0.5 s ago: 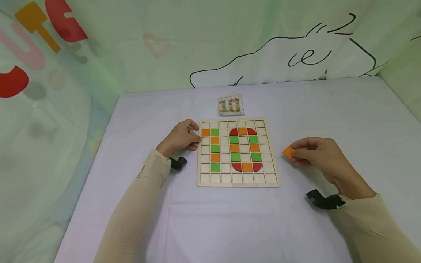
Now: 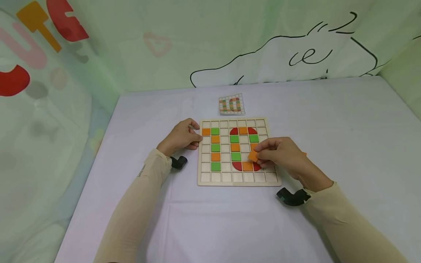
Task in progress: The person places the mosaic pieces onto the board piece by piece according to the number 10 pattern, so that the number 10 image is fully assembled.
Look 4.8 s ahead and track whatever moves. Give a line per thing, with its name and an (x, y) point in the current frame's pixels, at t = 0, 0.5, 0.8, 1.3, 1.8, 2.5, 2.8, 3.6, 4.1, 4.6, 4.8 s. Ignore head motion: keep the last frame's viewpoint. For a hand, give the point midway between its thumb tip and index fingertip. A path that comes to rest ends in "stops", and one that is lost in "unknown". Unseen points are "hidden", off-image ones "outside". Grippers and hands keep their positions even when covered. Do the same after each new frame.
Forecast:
orange square mosaic tile: (253, 156) (226, 159) (214, 161) (207, 165) stops
orange square mosaic tile: (301, 156) (301, 156) (301, 156) (301, 156) (301, 156) (301, 156) (301, 156) (300, 156) (291, 157) (281, 153) (271, 153)
right hand: (264, 154) (237, 156) (225, 159) (217, 161) (218, 163) (225, 158) (267, 150) (308, 158) (302, 157) (292, 151) (282, 150)

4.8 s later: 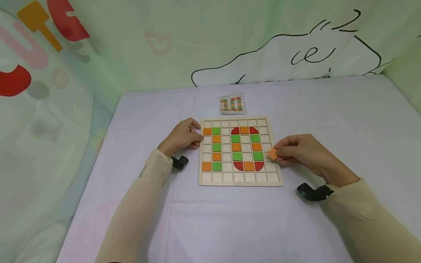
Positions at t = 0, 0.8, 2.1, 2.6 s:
orange square mosaic tile: (273, 153) (233, 162) (227, 166) (228, 166)
right hand: (283, 150) (244, 159) (237, 163) (236, 160)

